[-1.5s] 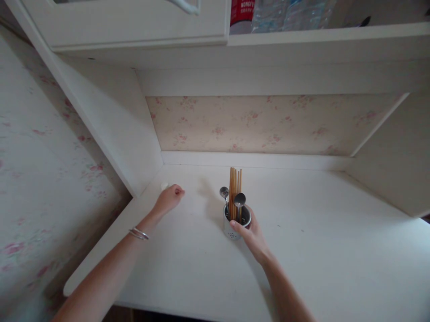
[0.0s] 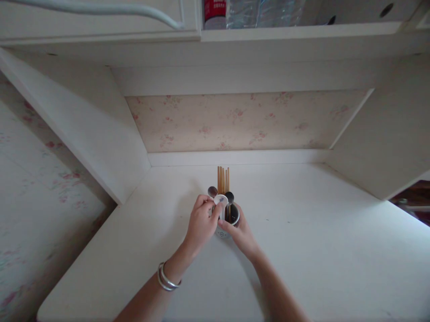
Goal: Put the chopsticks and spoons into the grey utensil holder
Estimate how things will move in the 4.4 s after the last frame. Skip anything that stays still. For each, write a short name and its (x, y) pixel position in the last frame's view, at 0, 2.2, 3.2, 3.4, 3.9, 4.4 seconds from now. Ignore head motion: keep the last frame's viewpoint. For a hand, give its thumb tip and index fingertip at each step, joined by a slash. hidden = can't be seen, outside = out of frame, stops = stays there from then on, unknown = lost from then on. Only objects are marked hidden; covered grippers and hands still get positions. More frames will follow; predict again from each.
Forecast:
grey utensil holder: (229, 221) hidden (277, 191) stops
white ceramic spoon: (220, 205) hidden (279, 179) stops
metal spoon: (212, 191) hidden (291, 169) stops
metal spoon: (229, 198) hidden (294, 175) stops
bunch of wooden chopsticks: (223, 182) hidden (304, 170) stops
left hand: (221, 203)/(221, 208) (201, 213)/(204, 214) (201, 222)/(207, 219) stops

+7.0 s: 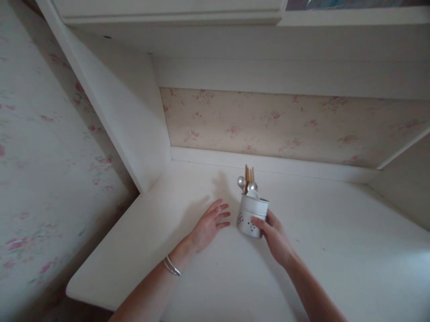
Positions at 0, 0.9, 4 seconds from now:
grey utensil holder: (252, 216) (236, 250) (214, 166)
white ceramic spoon: (253, 194) (198, 207) hidden
metal spoon: (241, 182) (184, 199) (184, 167)
metal spoon: (253, 187) (192, 196) hidden
bunch of wooden chopsticks: (249, 178) (200, 215) (181, 177)
left hand: (219, 208)/(225, 201) (203, 196)/(201, 199) (206, 214)/(209, 214)
right hand: (254, 217)/(252, 207) (243, 227)/(224, 241) (211, 176)/(224, 163)

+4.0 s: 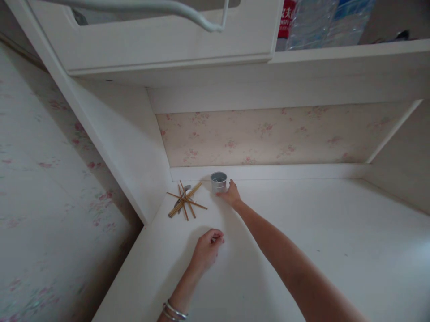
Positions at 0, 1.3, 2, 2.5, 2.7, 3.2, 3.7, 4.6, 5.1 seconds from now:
left hand: (220, 239)/(223, 238) (254, 240)/(252, 251) (255, 241)/(254, 252) (255, 241)/(254, 252) (256, 241)/(254, 253) (256, 241)/(254, 252) (256, 241)/(254, 252) (243, 229)/(241, 241) (196, 194)/(190, 188)
right hand: (217, 194)/(228, 179) (254, 252)/(252, 257) (256, 253)/(253, 257) (256, 253)/(254, 259) (256, 253)/(253, 258) (255, 253)/(252, 257) (255, 252)/(251, 256) (253, 250)/(249, 255) (251, 247)/(249, 254)

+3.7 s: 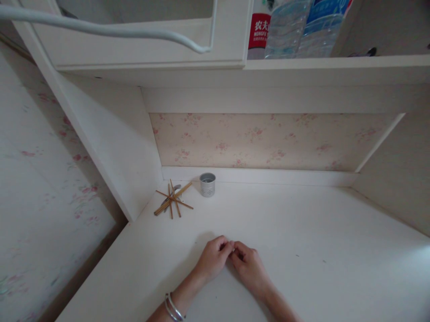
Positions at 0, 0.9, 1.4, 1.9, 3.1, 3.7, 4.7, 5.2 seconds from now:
grey utensil holder: (208, 185) (208, 185) (208, 185) (208, 185) (208, 185) (208, 185) (218, 189) (240, 222)
metal spoon: (177, 187) (177, 187) hidden hidden (190, 219) stops
bunch of wooden chopsticks: (173, 199) (173, 199) (178, 194) (179, 196) (175, 243) stops
wooden chopstick: hidden hidden hidden hidden (157, 277) (164, 254) stops
wooden chopstick: hidden hidden hidden hidden (170, 270) (173, 254) stops
wooden chopstick: hidden hidden hidden hidden (181, 256) (174, 249) stops
left hand: (233, 242)/(232, 253) (222, 230)/(220, 241) (183, 194)/(178, 187) (183, 197)/(182, 187) (188, 238)/(185, 220) (236, 253)/(238, 266) stops
right hand: (232, 253)/(228, 256) (230, 251)/(226, 256) (228, 247)/(226, 255) (230, 245)/(227, 252) (230, 249)/(227, 253) (237, 230)/(234, 232) (220, 193)/(219, 190) (245, 227)/(243, 224)

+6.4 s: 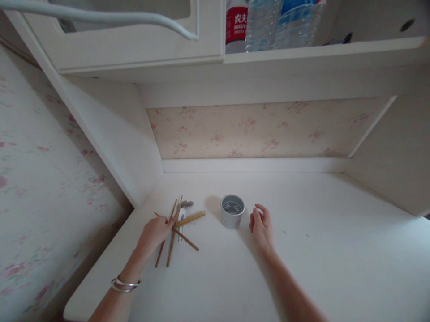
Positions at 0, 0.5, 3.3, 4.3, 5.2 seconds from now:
wooden chopstick: (165, 237) (168, 233) (230, 190) hidden (233, 190)
wooden chopstick: (174, 233) (174, 233) (175, 224) (210, 179) (239, 189)
left hand: (175, 217)/(168, 229) (174, 219)/(168, 230) (238, 227)/(231, 205) unknown

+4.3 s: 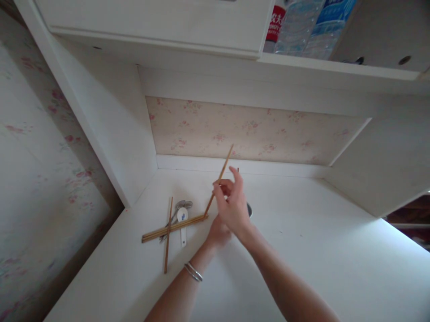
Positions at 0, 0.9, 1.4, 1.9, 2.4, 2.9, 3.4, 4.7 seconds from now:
wooden chopstick: (219, 180) (242, 190) stops
wooden chopstick: (169, 235) (169, 235) (169, 235) (169, 235) (169, 235) (171, 234) (210, 188) (242, 191)
right hand: (218, 187)/(227, 169) (246, 185)/(241, 190) (242, 189)/(237, 193) (244, 210)/(248, 194) (234, 224)/(241, 205) stops

